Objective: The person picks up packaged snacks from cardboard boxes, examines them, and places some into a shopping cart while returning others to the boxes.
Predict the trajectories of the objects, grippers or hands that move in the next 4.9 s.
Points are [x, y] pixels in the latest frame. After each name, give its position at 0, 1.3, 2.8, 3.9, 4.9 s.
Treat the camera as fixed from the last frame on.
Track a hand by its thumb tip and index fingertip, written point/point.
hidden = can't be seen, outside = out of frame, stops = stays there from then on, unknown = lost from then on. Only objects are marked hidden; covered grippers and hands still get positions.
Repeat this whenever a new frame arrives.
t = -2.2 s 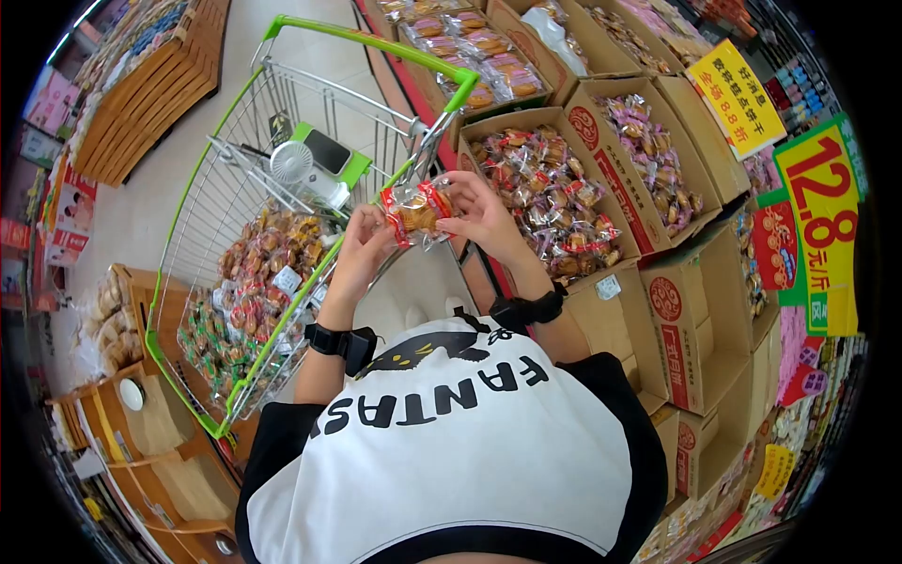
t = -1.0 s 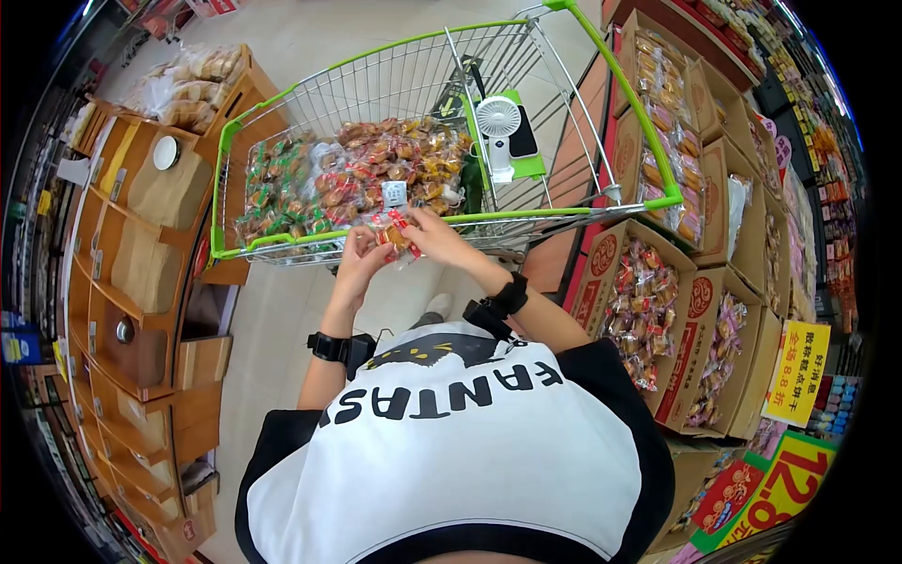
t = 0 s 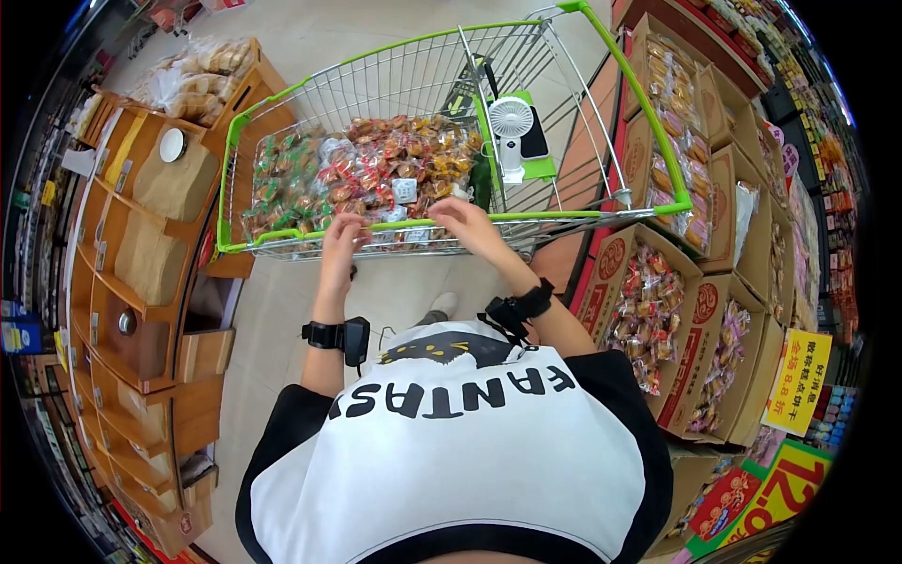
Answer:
red-trimmed wrapped pastry: hidden hidden [659, 385] [654, 383] [663, 361]
left hand: [356, 220]/[361, 217] [593, 303]/[594, 310] [636, 360]/[636, 362] [612, 377]/[622, 377] [650, 316]/[654, 314]
right hand: [436, 214]/[432, 207] [626, 337]/[626, 327] [658, 391]/[658, 390] [648, 382]/[657, 381] [663, 366]/[671, 370]

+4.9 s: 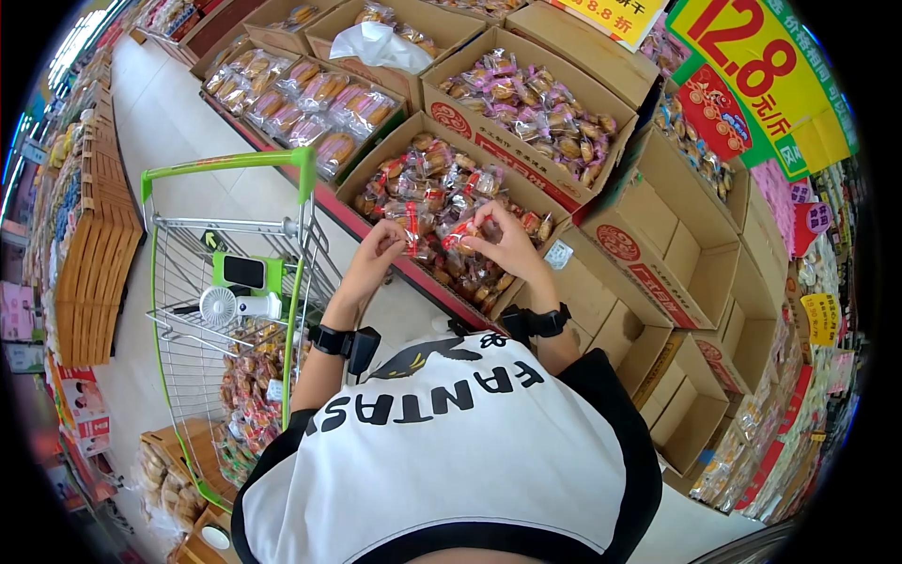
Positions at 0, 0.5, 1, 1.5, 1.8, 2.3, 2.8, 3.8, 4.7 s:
red-trimmed wrapped pastry: [410, 226] [379, 263] [344, 311] [322, 345] [306, 352] [277, 394] [264, 436] hidden hidden
red-trimmed wrapped pastry: [462, 235] [434, 266] [370, 310] [339, 352] [318, 359] [285, 391] [260, 423] hidden hidden
left hand: [404, 240]/[405, 233] [374, 275]/[361, 237] [346, 324]/[330, 286] [324, 351]/[318, 329] [307, 359]/[299, 337] [276, 400]/[267, 379] [272, 439]/[255, 427] [225, 477]/[228, 471] [268, 423]/[271, 415]
right hand: [467, 237]/[479, 224] [432, 279]/[438, 233] [377, 318]/[368, 281] [347, 362]/[332, 345] [327, 367]/[310, 347] [291, 401]/[274, 385] [270, 432]/[244, 417] [222, 449]/[202, 422] [278, 391]/[272, 388]

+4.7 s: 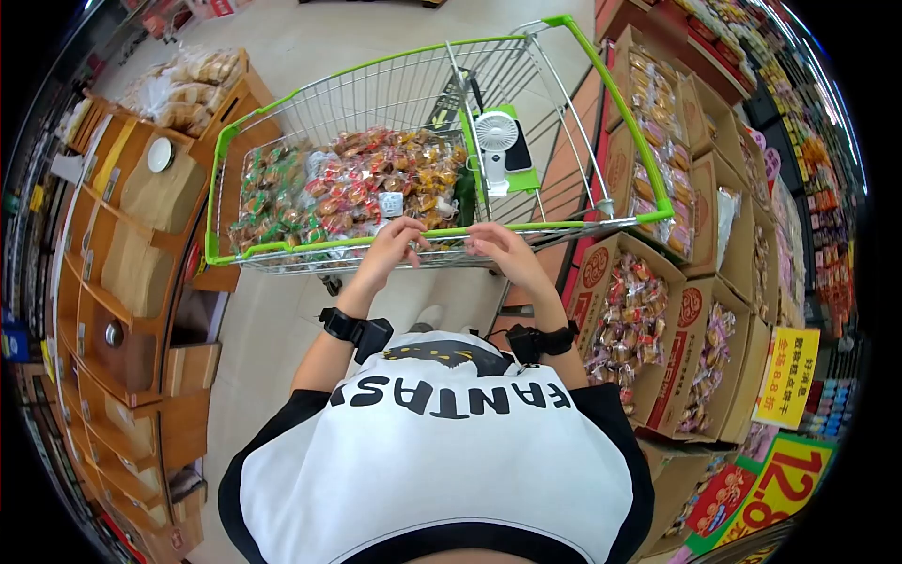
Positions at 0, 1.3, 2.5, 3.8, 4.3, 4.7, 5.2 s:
left hand: [415, 225]/[424, 226] [557, 272]/[560, 277] [622, 332]/[623, 340] [619, 360]/[621, 358] [615, 366]/[618, 364] [613, 360]/[627, 365] [624, 339]/[643, 338]
right hand: [478, 239]/[470, 228] [602, 331]/[597, 320] [652, 370]/[650, 368] [632, 368]/[635, 363] [628, 366]/[635, 362] [621, 375]/[638, 364] [637, 379]/[653, 370]

